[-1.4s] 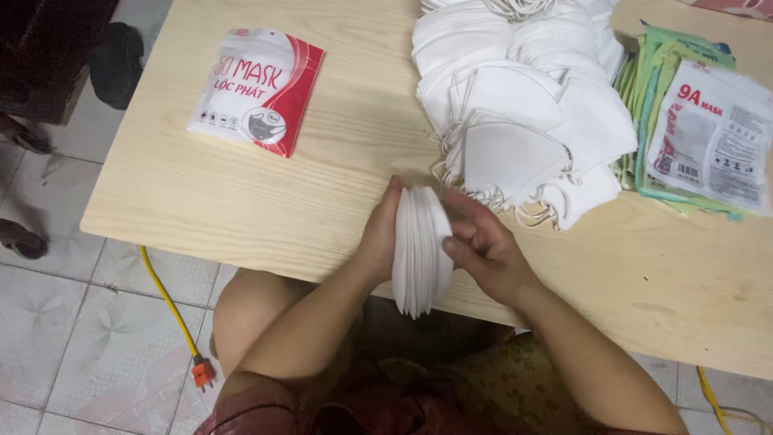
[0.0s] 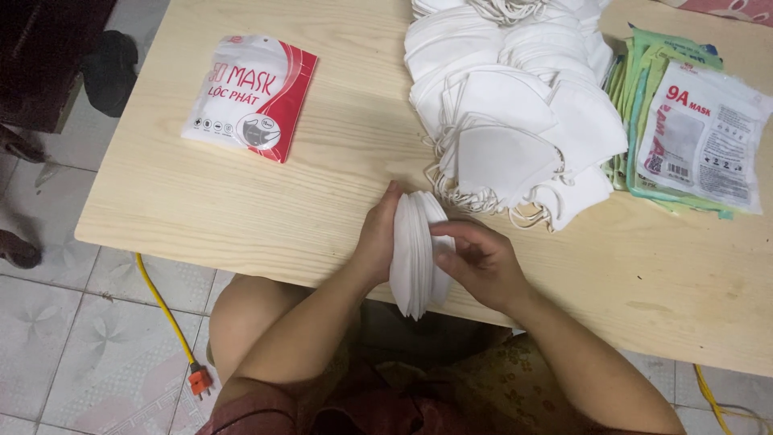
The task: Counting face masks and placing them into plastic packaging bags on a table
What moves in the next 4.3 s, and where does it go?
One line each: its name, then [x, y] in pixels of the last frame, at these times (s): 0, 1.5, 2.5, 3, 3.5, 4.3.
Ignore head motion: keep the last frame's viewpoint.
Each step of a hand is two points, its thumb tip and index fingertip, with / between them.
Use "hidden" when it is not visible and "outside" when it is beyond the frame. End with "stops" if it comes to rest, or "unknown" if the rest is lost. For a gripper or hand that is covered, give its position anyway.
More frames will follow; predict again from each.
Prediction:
thick stack of white face masks: [419, 254] [420, 252] [422, 249] [423, 249] [439, 223] [394, 170]
left hand: [396, 185]/[419, 202] [393, 184]/[414, 205] [394, 182]/[414, 203] [395, 186]/[414, 207] [407, 189]/[371, 158] [409, 182]/[402, 163]
right hand: [434, 255]/[427, 226] [442, 249]/[436, 216] [433, 257]/[433, 213] [431, 256]/[428, 227] [457, 229]/[469, 191] [642, 207]/[660, 179]

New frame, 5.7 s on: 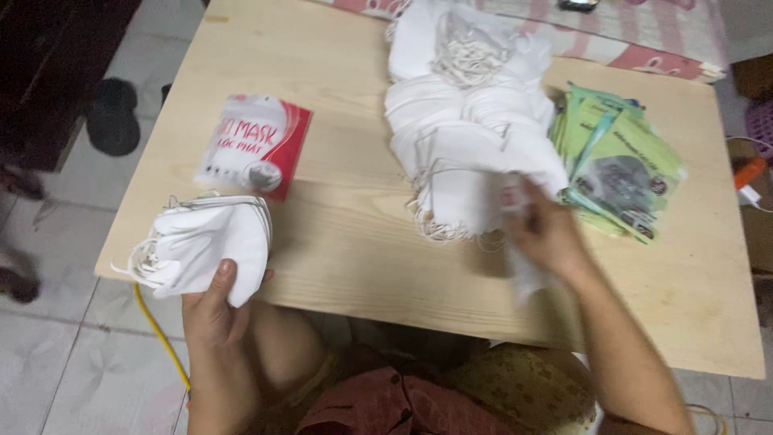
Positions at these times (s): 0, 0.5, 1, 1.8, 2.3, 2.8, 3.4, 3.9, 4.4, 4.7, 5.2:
thick stack of white face masks: [211, 248] [305, 277] [486, 275] [414, 269] [414, 276] [400, 261] [416, 297] [395, 283] [388, 273] [383, 266] [372, 253]
clear 9A MASK bag: [524, 236] [372, 242] [362, 238] [345, 246] [349, 242] [369, 247] [404, 291] [393, 284] [384, 286] [395, 288] [373, 256]
left hand: [229, 256]/[213, 232] [305, 304]/[287, 270] [409, 282]/[392, 266] [375, 267]/[378, 257] [375, 270]/[377, 254] [399, 284]/[401, 264] [423, 306]/[410, 277] [367, 249]/[348, 241] [393, 283]/[394, 250] [371, 268]/[353, 235] [411, 329]/[413, 297]
right hand: [512, 220]/[519, 184] [410, 236]/[377, 220] [492, 291]/[500, 259] [422, 282]/[426, 260] [420, 290]/[421, 270] [412, 282]/[408, 266] [438, 269]/[435, 253] [460, 246]/[464, 234] [393, 302]/[394, 271] [414, 334]/[418, 304] [442, 297]/[438, 275]

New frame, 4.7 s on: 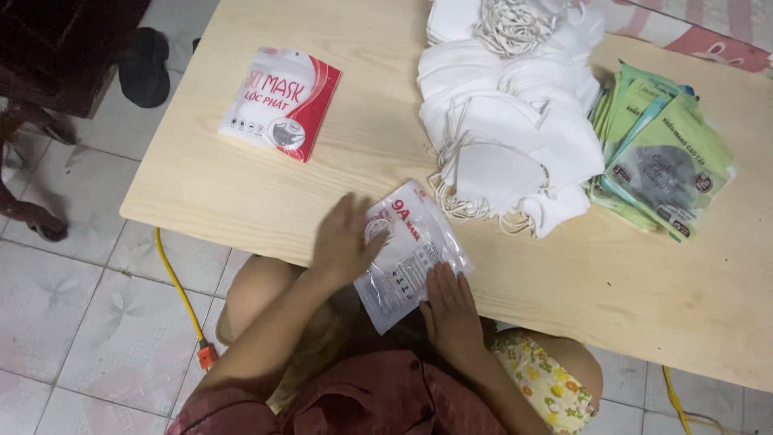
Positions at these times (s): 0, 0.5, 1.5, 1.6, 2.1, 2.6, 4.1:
thick stack of white face masks: [396, 229] [388, 212] [370, 198] [367, 186] [358, 99] [363, 110] [363, 110]
clear 9A MASK bag: [406, 255] [388, 217] [369, 208] [367, 194] [359, 108] [364, 112] [364, 112]
left hand: [384, 233]/[368, 198] [420, 293]/[426, 261] [331, 127]/[325, 104] [327, 117]/[319, 92] [312, 103]/[294, 90] [330, 115]/[304, 87] [454, 185]/[455, 163]
right hand: [420, 304]/[428, 274] [453, 268]/[452, 245] [351, 246]/[354, 209] [353, 227]/[350, 196] [353, 135]/[343, 108] [411, 171]/[406, 153] [494, 195]/[502, 190]

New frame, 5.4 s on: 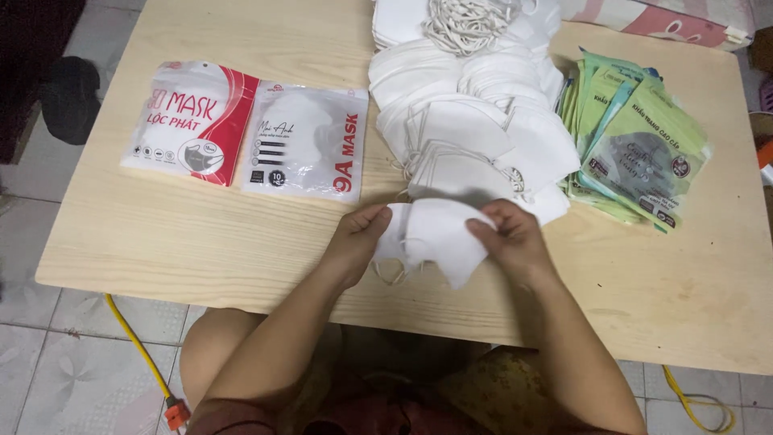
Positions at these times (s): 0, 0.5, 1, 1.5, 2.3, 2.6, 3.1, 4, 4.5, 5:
small stack of white face masks: [394, 234] [411, 244] [408, 240] [399, 231] [413, 242] [422, 243] [416, 237] stops
white face mask: [447, 237] [419, 241] hidden hidden hidden hidden hidden hidden hidden hidden
white face mask: hidden [465, 185] [465, 185] [461, 218] [418, 239] hidden hidden hidden hidden hidden
white face mask: hidden hidden hidden hidden [460, 181] [460, 181] [465, 191] [422, 240] hidden hidden
white face mask: hidden hidden hidden hidden hidden hidden hidden [461, 181] [461, 181] [474, 208]
right hand: [469, 223]/[478, 217] [443, 226]/[448, 223] [484, 195]/[495, 183] [490, 200]/[499, 197] [438, 227]/[444, 222] [476, 194]/[499, 171] [503, 185]/[508, 190] [447, 224]/[453, 222] [480, 194]/[489, 191] [511, 201]/[517, 198]

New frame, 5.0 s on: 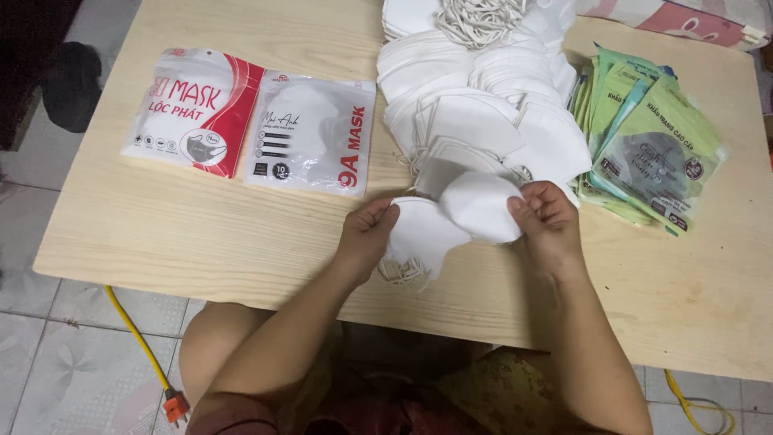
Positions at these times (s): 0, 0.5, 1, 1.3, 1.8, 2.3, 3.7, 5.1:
small stack of white face masks: [420, 236] [425, 238] [429, 255] [426, 261] [424, 265] [430, 260] [441, 219] [439, 203]
white face mask: [482, 205] [431, 234] hidden hidden hidden hidden hidden hidden
loose bundle of white face masks: [478, 140] [478, 140] [478, 140] [475, 155] [496, 177] [526, 188] [539, 177] [539, 177]
white face mask: hidden hidden hidden hidden hidden hidden [480, 258] [442, 201]
left hand: [396, 208]/[404, 202] [395, 203]/[406, 199] [415, 223]/[422, 215] [414, 228]/[425, 219] [417, 239]/[427, 228] [417, 231]/[421, 221] [426, 207]/[435, 196] [415, 174]/[419, 173]
right hand: [520, 199]/[527, 196] [458, 222]/[465, 218] [456, 203]/[480, 168] [447, 184]/[466, 85] [513, 201]/[541, 146] [531, 207]/[575, 144] [479, 236]/[490, 218] [529, 231]/[541, 212]

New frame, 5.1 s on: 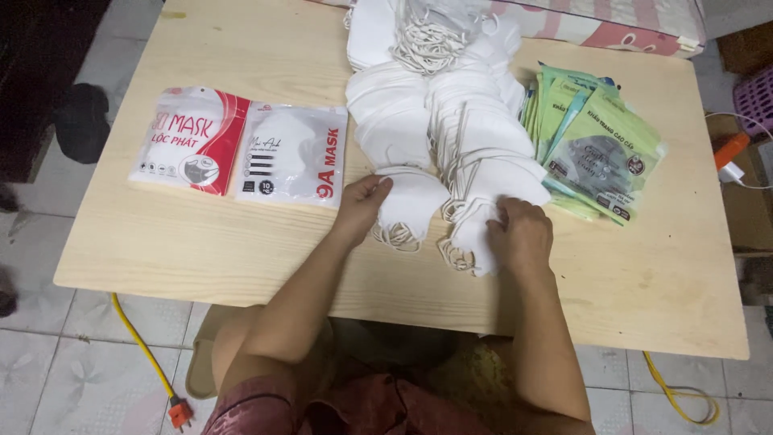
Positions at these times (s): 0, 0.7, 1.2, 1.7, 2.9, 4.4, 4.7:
small stack of white face masks: [411, 203] [410, 206] [409, 208] [407, 206] [412, 214] [404, 229] [403, 229]
white face mask: [477, 234] [477, 234] [476, 236] [447, 232] [417, 212] hidden hidden
white face mask: hidden hidden hidden hidden [476, 235] [418, 225] [414, 226]
left hand: [387, 179]/[392, 178] [388, 181]/[395, 181] [386, 183]/[392, 182] [390, 187]/[396, 187] [392, 188]/[396, 181] [394, 194]/[405, 197] [393, 195]/[406, 198]
right hand: [492, 224]/[501, 206] [492, 231]/[505, 211] [488, 235]/[497, 215] [452, 222]/[455, 211] [497, 223]/[501, 214] [418, 201]/[424, 196] [409, 203]/[417, 198]

